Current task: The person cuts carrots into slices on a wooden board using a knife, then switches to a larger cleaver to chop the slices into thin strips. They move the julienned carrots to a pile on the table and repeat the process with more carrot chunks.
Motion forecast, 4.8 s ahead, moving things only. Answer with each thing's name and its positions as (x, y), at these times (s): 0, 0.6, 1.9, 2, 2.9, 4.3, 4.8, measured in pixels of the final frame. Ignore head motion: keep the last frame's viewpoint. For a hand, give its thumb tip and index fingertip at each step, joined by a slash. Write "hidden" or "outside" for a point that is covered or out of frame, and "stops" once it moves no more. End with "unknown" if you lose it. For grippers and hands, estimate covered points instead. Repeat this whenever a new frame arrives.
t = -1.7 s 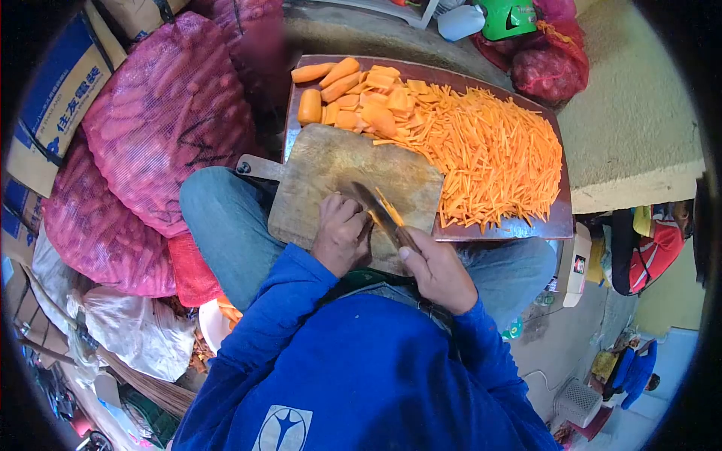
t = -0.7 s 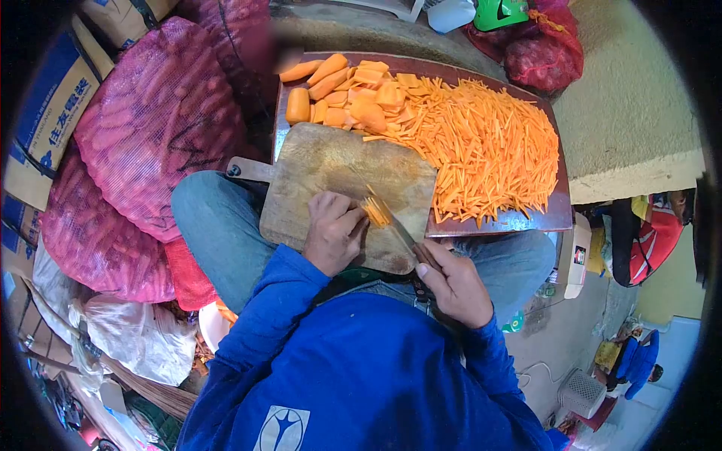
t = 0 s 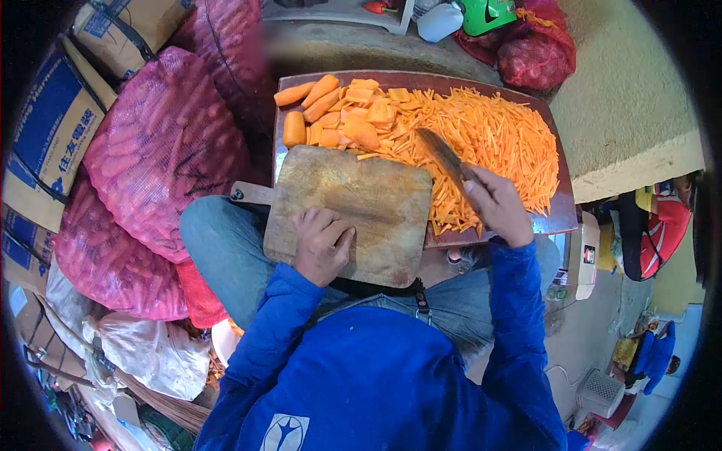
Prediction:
cleaver knife: (447, 160) (462, 172) (418, 204) (419, 203) (422, 211) (386, 242) (378, 233)
carrot slice: hidden hidden (408, 97) (405, 94) (377, 207) (363, 218) (365, 219)
left hand: (349, 233)/(350, 228) (447, 154)/(455, 128) (408, 104)/(413, 96) (405, 98)/(410, 91) (382, 232)/(381, 211) (358, 242)/(364, 221) (356, 248)/(367, 221)
right hand: (463, 188)/(461, 176) (454, 205)/(462, 185) (432, 234)/(440, 224) (434, 233)/(441, 224) (436, 230)/(435, 215) (407, 283)/(408, 249) (397, 267)/(394, 244)

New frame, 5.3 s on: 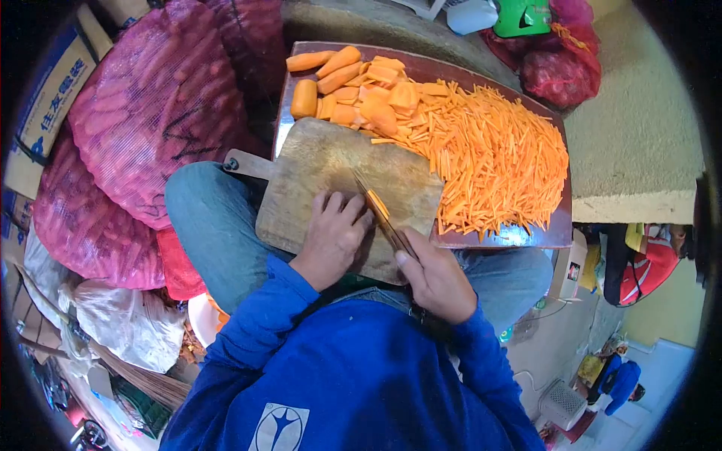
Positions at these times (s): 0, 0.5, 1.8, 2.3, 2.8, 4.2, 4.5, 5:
cleaver knife: (381, 218) (384, 231) (362, 208) (367, 217) (363, 218) (471, 166) (461, 177) (450, 184)
left hand: (359, 229)/(367, 210) (361, 234)/(367, 217) (353, 232)/(361, 216) (350, 232)/(357, 218) (350, 230)/(356, 216) (447, 154)/(454, 131) (441, 113)/(439, 86) (431, 89)/(437, 82)
right hand: (396, 258)/(398, 231) (399, 267)/(399, 240) (379, 246)/(378, 222) (387, 254)/(383, 229) (380, 251)/(378, 227) (469, 210)/(482, 183) (462, 224)/(473, 193) (452, 229)/(461, 196)

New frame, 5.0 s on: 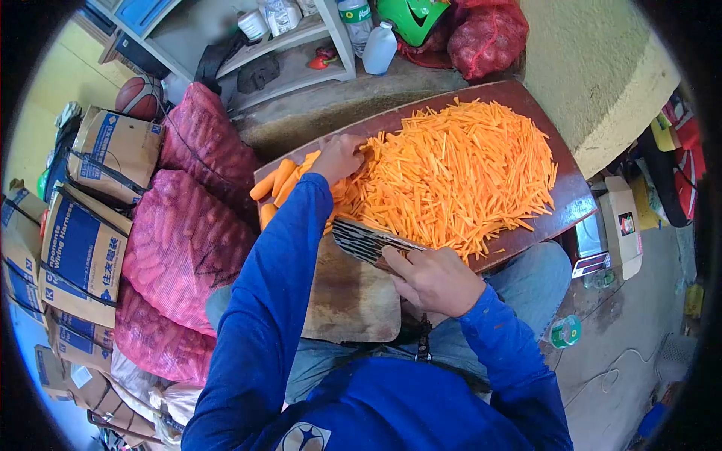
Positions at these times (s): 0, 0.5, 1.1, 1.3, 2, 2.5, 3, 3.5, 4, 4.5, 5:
cleaver knife: (372, 245) (380, 247) (346, 289) (350, 300) (330, 286) (340, 302) (336, 302) (346, 301) (340, 296) (332, 291) (331, 296)
carrot slice: (363, 150) (320, 243) (332, 286) (337, 283) stops
left hand: (359, 155)/(363, 143) (324, 250)/(320, 232) (340, 300)/(338, 287) (338, 305)/(340, 288) (339, 301)/(339, 289) (340, 307)/(337, 292) (337, 309)/(331, 297) (343, 305)/(340, 290) (339, 303)/(335, 290) (341, 304)/(336, 294) (339, 306)/(334, 296)
right hand: (396, 281)/(388, 249) (399, 275)/(402, 256) (367, 310)/(363, 290) (374, 330)/(368, 302) (350, 314)/(347, 290) (358, 326)/(356, 304) (352, 331)/(351, 312) (366, 329)/(362, 308) (357, 322)/(354, 300) (350, 314)/(348, 294) (346, 317)/(345, 299)

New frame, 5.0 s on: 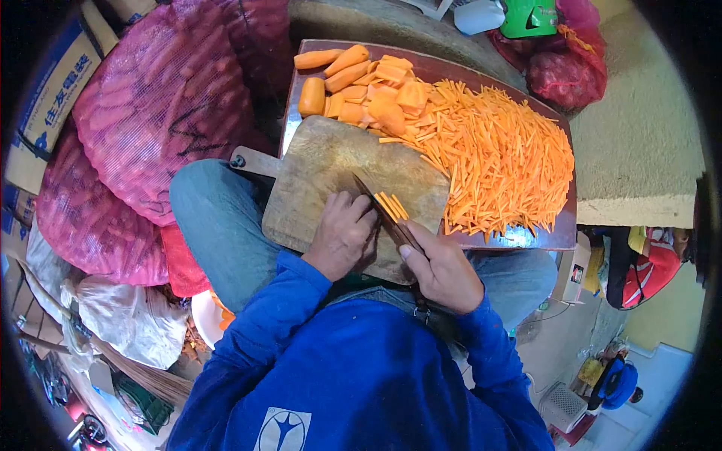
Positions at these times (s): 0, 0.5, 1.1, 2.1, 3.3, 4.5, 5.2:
cleaver knife: (386, 218) (378, 208) (393, 241) (378, 232) (375, 226) (505, 150) (451, 177)
left hand: (371, 230)/(372, 217) (373, 228)/(374, 216) (356, 235)/(362, 223) (355, 238)/(359, 225) (343, 207)/(342, 206) (401, 200)/(405, 188) (428, 99)/(438, 81)
right hand: (401, 249)/(400, 227) (396, 239)/(394, 213) (411, 273)/(408, 248) (390, 267)/(389, 239) (394, 262)/(391, 237) (514, 179)/(511, 159) (463, 226)/(472, 204)

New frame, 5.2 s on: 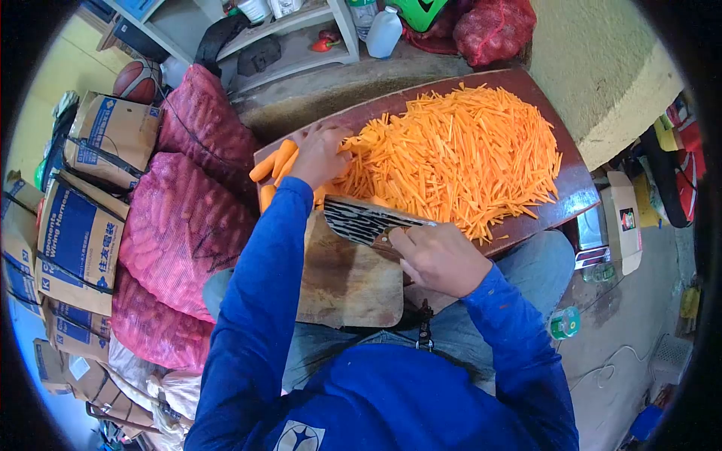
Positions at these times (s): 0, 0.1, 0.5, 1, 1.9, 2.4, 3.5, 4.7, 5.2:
cleaver knife: (367, 223) (366, 224) (369, 222) (368, 226) (370, 227) (373, 228) (370, 225) (352, 275) (345, 277)
carrot slice: hidden hidden hidden hidden (366, 133) (347, 142) (325, 241) (334, 257) (335, 253)
left hand: (347, 156)/(347, 134) (349, 153)/(354, 136) (353, 149)/(361, 144) (357, 151)/(370, 133) (360, 142)/(366, 128) (338, 144)/(345, 130) (335, 257)/(326, 236) (327, 276)/(328, 259) (326, 275)/(332, 259)
right hand: (406, 259)/(398, 237) (405, 262)/(398, 240) (406, 259)/(402, 236) (403, 262)/(400, 240) (404, 261)/(404, 241) (406, 260)/(406, 241) (390, 253)/(389, 235) (367, 300)/(367, 272) (361, 302)/(358, 276)

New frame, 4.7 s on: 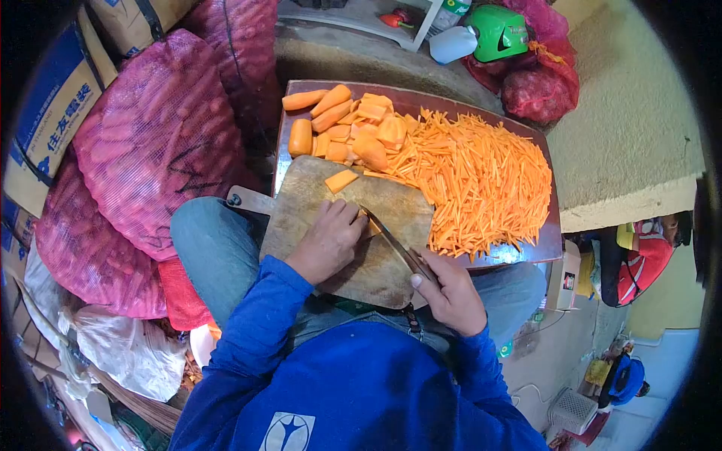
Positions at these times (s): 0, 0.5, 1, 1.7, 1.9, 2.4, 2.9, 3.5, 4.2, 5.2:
cleaver knife: (400, 249) (389, 249) (376, 235) (376, 239) (375, 237) (374, 242) (364, 229) (367, 237) (366, 237) (425, 223)
left hand: (350, 242)/(360, 224) (350, 240)/(362, 225) (353, 238)/(362, 225) (348, 239)/(358, 227) (343, 241)/(359, 223) (346, 238)/(355, 229) (350, 239)/(355, 230) (348, 239)/(352, 232) (348, 241)/(351, 233) (339, 191)/(341, 180)
right hand: (414, 278)/(416, 251) (401, 279)/(403, 252) (394, 269)/(393, 244) (389, 272)/(390, 246) (390, 272)/(391, 248) (385, 273)/(387, 250) (381, 262)/(380, 237) (378, 270)/(381, 248) (378, 270)/(380, 247) (431, 253)/(433, 232)

